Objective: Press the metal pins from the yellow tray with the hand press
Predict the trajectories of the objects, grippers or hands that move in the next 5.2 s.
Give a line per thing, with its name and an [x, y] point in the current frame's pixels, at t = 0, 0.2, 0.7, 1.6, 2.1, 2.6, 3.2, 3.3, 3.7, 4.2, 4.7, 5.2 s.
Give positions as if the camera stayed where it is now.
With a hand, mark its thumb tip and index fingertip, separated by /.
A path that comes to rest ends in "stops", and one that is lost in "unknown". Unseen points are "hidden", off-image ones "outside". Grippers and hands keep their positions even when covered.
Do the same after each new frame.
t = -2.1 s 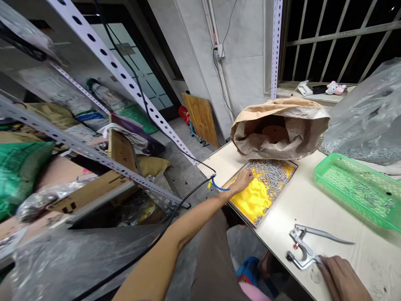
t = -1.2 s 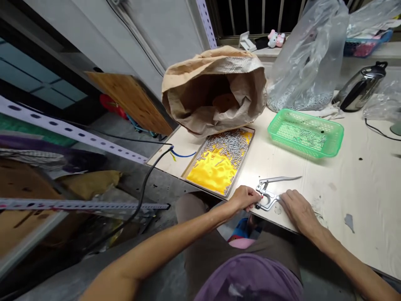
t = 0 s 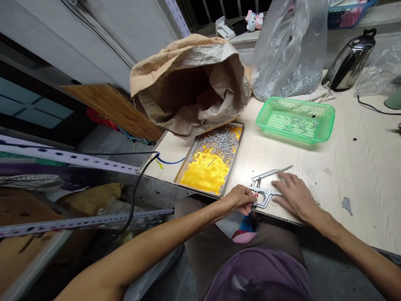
small metal pin: [256, 197] [255, 198] hidden hidden hidden [253, 168] hidden hidden hidden hidden hidden hidden
small metal pin: hidden hidden hidden hidden hidden hidden hidden [225, 168] [255, 193] [253, 195] stops
left hand: [260, 200]/[255, 201] [261, 201]/[255, 202] [270, 197]/[269, 182] [281, 199]/[285, 187] [289, 213]/[291, 205] [266, 195]/[267, 187] [212, 164]/[214, 166] [224, 170]/[227, 171] [254, 194]/[253, 197] [253, 196]/[252, 200] [253, 197]/[252, 199] [255, 202]/[252, 202]
right hand: [274, 194]/[275, 183] [274, 196]/[273, 169] [276, 192]/[275, 180] [284, 188]/[281, 175] [255, 190]/[255, 193] [263, 170]/[251, 170] [271, 190]/[269, 188] [271, 196]/[271, 195] [274, 196]/[276, 200] [274, 197]/[276, 200] [274, 195]/[277, 198] [273, 197]/[273, 192]

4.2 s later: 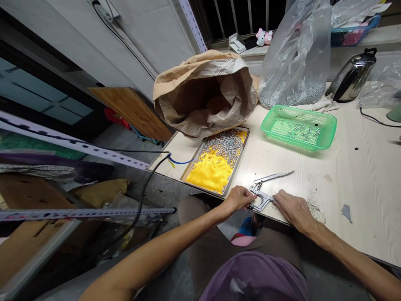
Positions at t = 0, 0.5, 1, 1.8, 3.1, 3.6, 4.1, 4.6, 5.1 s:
small metal pin: hidden hidden hidden hidden hidden hidden hidden [248, 185] [251, 194]
left hand: [254, 198]/[253, 202] [254, 199]/[253, 201] [255, 204]/[252, 204] [259, 198]/[256, 194] [290, 222]/[291, 208] [291, 228]/[284, 217] [219, 162]/[219, 164] [243, 182]/[244, 184] [252, 195]/[249, 199]
right hand: [274, 200]/[276, 203] [275, 198]/[277, 201] [273, 200]/[274, 195] [274, 199]/[274, 185] [284, 173]/[284, 173] [243, 191]/[244, 194] [295, 128]/[293, 126] [273, 197]/[273, 200] [274, 198]/[274, 202]

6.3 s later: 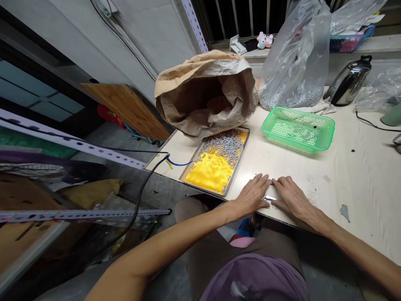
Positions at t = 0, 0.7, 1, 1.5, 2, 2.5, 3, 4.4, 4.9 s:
silver hand press pliers: [268, 195] [274, 189] [261, 184] [257, 192] [259, 187] [256, 187] [258, 187] [259, 189] [259, 192]
left hand: [267, 202]/[269, 186] [275, 194]/[270, 189] [277, 201]/[278, 191] [282, 214]/[285, 206] [253, 182]/[258, 180] [217, 153]/[219, 156] [213, 158]/[216, 162] [249, 197]/[245, 199] [248, 200]/[245, 202]
right hand: [274, 200]/[271, 184] [279, 191]/[280, 195] [280, 188]/[278, 179] [253, 188]/[250, 189] [265, 148]/[260, 145] [280, 167]/[276, 161] [268, 196]/[264, 192] [270, 198]/[270, 189] [273, 202]/[271, 175]

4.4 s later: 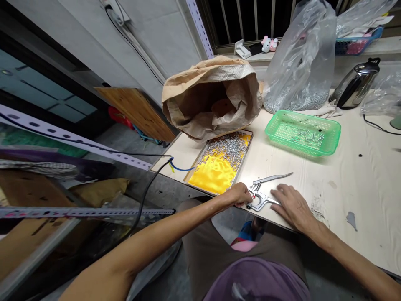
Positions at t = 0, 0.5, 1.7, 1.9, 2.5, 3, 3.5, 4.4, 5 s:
silver hand press pliers: [263, 193] [262, 196] [279, 192] [265, 186] [263, 191] [258, 191] [260, 190] stops
small metal pin: [252, 198] [252, 202] hidden hidden hidden [248, 172] hidden hidden hidden
left hand: [251, 201]/[248, 202] [251, 203]/[247, 205] [279, 195]/[277, 188] [280, 200]/[282, 187] [289, 221]/[287, 212] [291, 221]/[287, 209] [220, 155]/[222, 161] [253, 194]/[250, 194] [252, 199]/[250, 200]
right hand: [273, 202]/[273, 193] [276, 207]/[275, 178] [285, 192]/[284, 191] [286, 192]/[285, 181] [251, 194]/[252, 197] [255, 172]/[251, 174] [291, 156]/[290, 156] [274, 197]/[275, 203] [273, 197]/[275, 202]

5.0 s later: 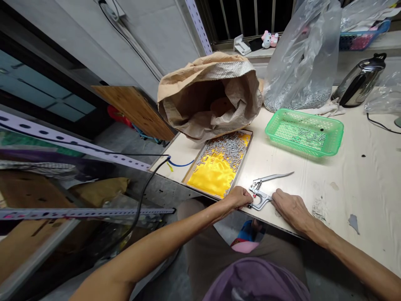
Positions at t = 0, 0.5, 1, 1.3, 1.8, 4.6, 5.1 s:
silver hand press pliers: [263, 192] [262, 194] [261, 196] [271, 197] [278, 196] hidden [258, 194]
left hand: [252, 201]/[250, 202] [251, 204]/[249, 205] [252, 203]/[248, 207] [270, 204]/[270, 189] [275, 201]/[275, 193] unknown
right hand: [274, 199]/[275, 204] [271, 204]/[272, 179] [275, 203]/[272, 183] [275, 202]/[271, 187] [283, 199]/[282, 195] [289, 133]/[282, 126] [266, 202]/[269, 195]

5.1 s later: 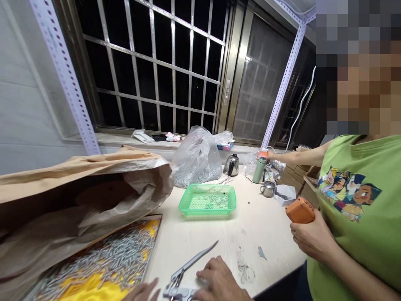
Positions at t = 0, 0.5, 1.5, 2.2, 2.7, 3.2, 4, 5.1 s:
silver hand press pliers: [183, 285] [180, 294] [179, 290] [180, 289] [187, 281] [187, 281] [181, 286] [179, 286]
small metal pin: hidden hidden hidden hidden hidden hidden [168, 300] outside
right hand: [193, 297]/[195, 285] outside/[191, 297] [196, 292]/[192, 291] [196, 295]/[190, 294] outside/[137, 290] outside [198, 288]/[195, 289] [199, 285]/[196, 292]

